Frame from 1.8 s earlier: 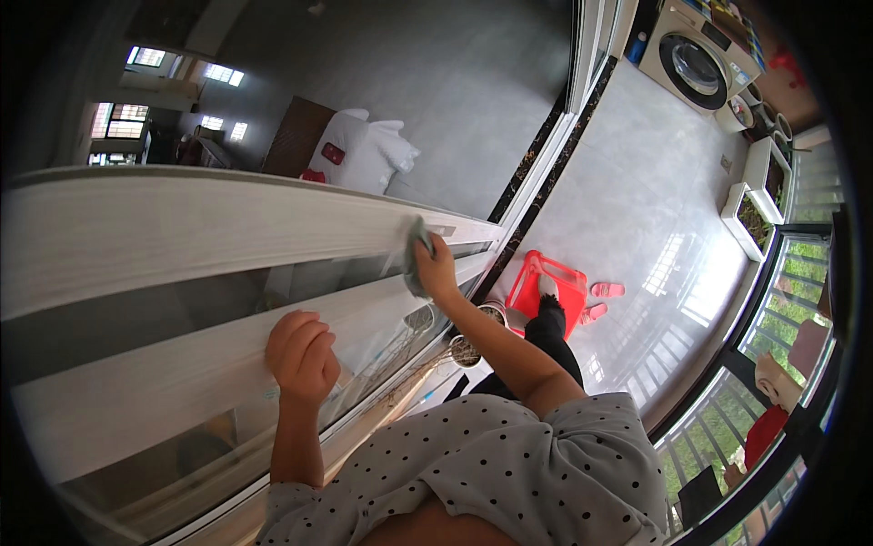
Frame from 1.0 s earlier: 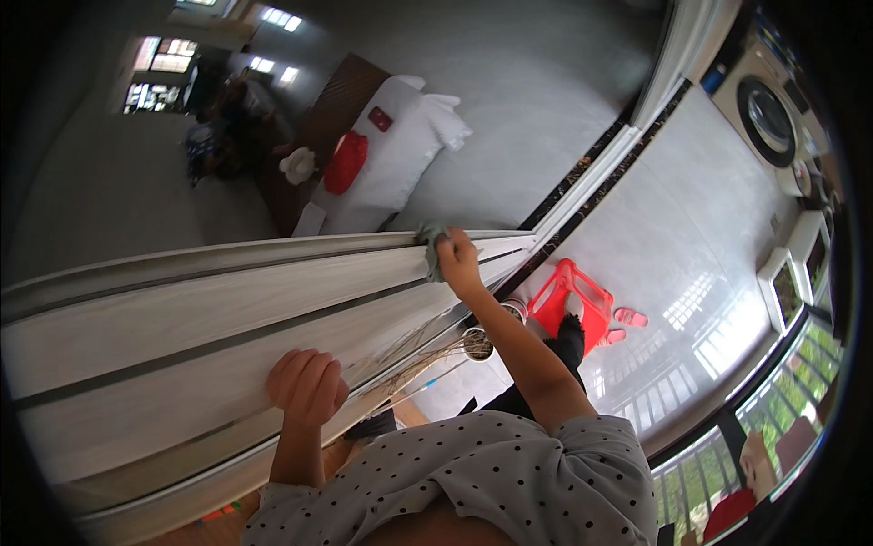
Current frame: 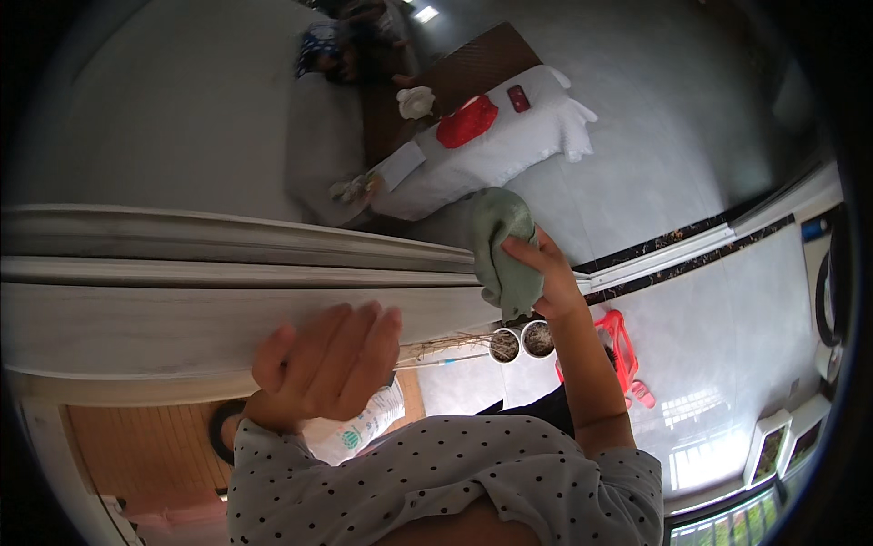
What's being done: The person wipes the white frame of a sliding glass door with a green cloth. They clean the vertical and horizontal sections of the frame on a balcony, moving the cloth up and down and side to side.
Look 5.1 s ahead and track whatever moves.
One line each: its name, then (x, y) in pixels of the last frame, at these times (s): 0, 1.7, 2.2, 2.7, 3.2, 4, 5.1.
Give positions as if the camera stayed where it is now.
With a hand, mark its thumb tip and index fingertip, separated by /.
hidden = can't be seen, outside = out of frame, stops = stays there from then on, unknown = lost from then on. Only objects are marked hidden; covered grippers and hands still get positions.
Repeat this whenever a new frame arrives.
green cloth: (502, 251) (336, 260) (207, 257) (177, 243) hidden hidden hidden
left hand: (367, 344)/(387, 332) (262, 376)/(266, 373) (282, 369)/(280, 351) (291, 366)/(285, 358) (300, 361)/(288, 356) (292, 375)/(284, 366) (291, 371)/(283, 367)
right hand: (508, 239)/(496, 217) (353, 284)/(314, 234) (218, 256)/(180, 230) (210, 247)/(155, 240) unknown

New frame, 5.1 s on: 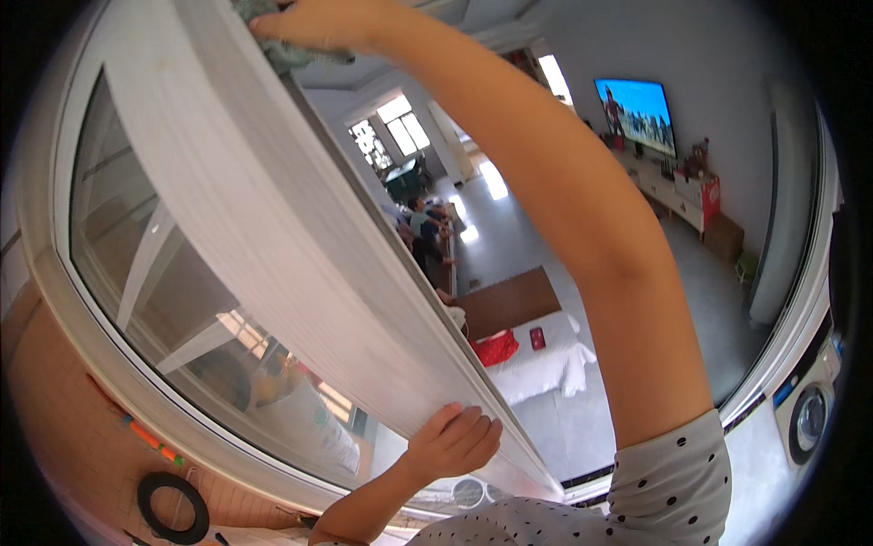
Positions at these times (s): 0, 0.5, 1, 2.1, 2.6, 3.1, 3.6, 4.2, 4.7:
green cloth: (284, 41) (362, 216) (491, 395) (518, 449) (520, 455) (518, 449) (525, 451) (548, 446) (531, 433)
left hand: (489, 434)/(491, 428) (461, 438)/(475, 431) (458, 441)/(466, 434) (444, 460)/(436, 444) (445, 444)/(438, 432) (445, 436)/(446, 425) (451, 425)/(447, 423) (448, 423)/(442, 419) (440, 432)/(438, 422)
right hand: (250, 33)/(249, 37) (366, 243)/(349, 213) (494, 406)/(481, 394) (524, 458)/(512, 453) (525, 467)/(513, 459) (523, 463)/(513, 457) (531, 457)/(523, 450) (564, 441)/(553, 436) (540, 430)/(535, 420)

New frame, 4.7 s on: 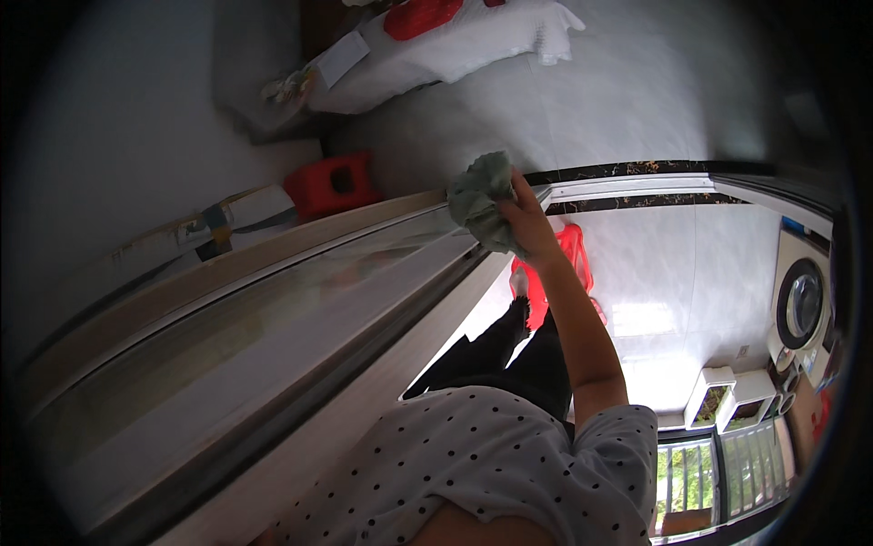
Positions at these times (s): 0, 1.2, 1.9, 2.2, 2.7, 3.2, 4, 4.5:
green cloth: (483, 202) (401, 259) hidden hidden hidden (378, 73) hidden hidden
left hand: outside (283, 535)/(269, 535) (292, 539)/outside outside (288, 538)/(274, 543) (299, 542)/outside (299, 515)/(288, 538) (299, 524)/(286, 540)
right hand: (498, 200)/(488, 172) (382, 259)/(372, 250) unknown

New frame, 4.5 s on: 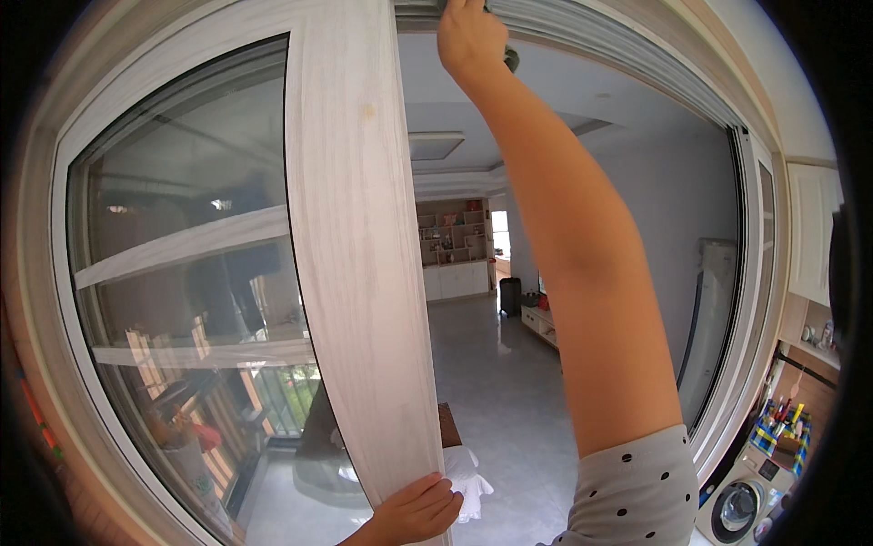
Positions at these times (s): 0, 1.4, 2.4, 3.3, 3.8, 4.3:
green cloth: (477, 27) (405, 35) (405, 31) (513, 33) (594, 62) (483, 32)
left hand: (452, 506)/(455, 499) (448, 507)/(452, 499) (445, 506)/(447, 498) (447, 510)/(453, 500) (446, 510)/(451, 499) (428, 497)/(432, 489)
right hand: (453, 18)/(456, 5) (401, 12)/(403, 5) (435, 23)/(430, 12) (517, 26)/(520, 10) (602, 52)/(603, 35) (497, 25)/(486, 4)

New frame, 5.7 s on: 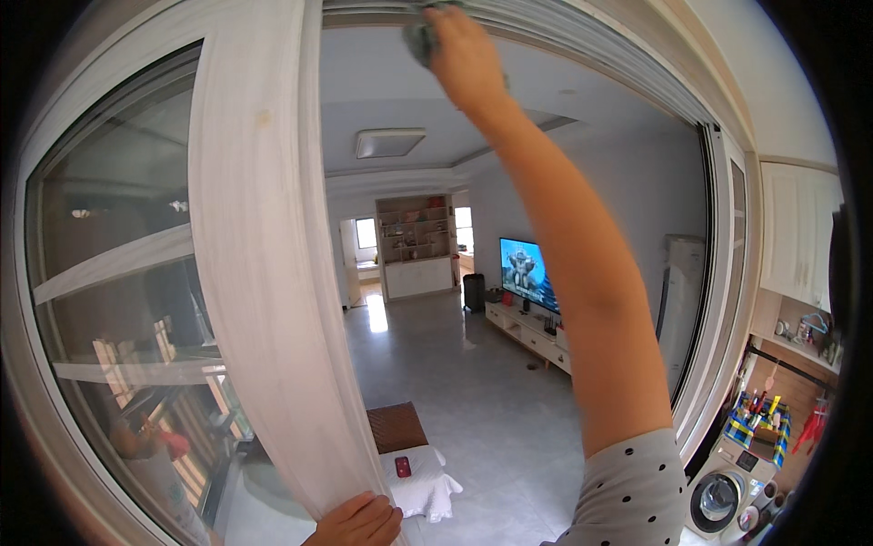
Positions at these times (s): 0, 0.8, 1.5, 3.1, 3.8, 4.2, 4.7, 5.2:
green cloth: (424, 38) (456, 45) (500, 53) (464, 58) (536, 399) (515, 515) (559, 342) outside
left hand: (380, 516)/(384, 509) (393, 528)/(397, 517) (392, 529)/(397, 517) (389, 525)/(394, 514) (379, 517)/(381, 508) (386, 515)/(389, 512) (398, 517)/(395, 512) (404, 518)/(401, 514)
right hand: (439, 40)/(432, 19) (465, 36)/(461, 15) (510, 47)/(502, 20) (465, 55)/(460, 24) (550, 374)/(547, 381) (526, 496)/(518, 498) (568, 329)/(569, 319) outside

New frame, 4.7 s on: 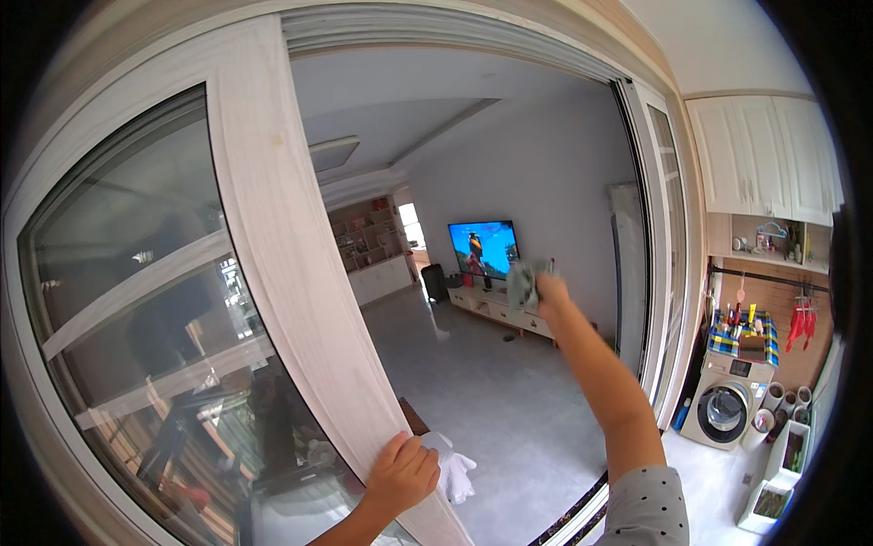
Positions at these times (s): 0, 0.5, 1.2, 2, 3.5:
green cloth: (521, 285) (248, 16) (507, 17) (647, 499) (641, 539)
left hand: (431, 461)/(427, 457) (436, 461)/(433, 458) (415, 457)/(416, 449) (408, 465)/(415, 461) outside
right hand: (526, 273)/(524, 264) (260, 0)/outside (515, 37)/(509, 15) (655, 493)/(651, 490) (643, 535)/(645, 529)

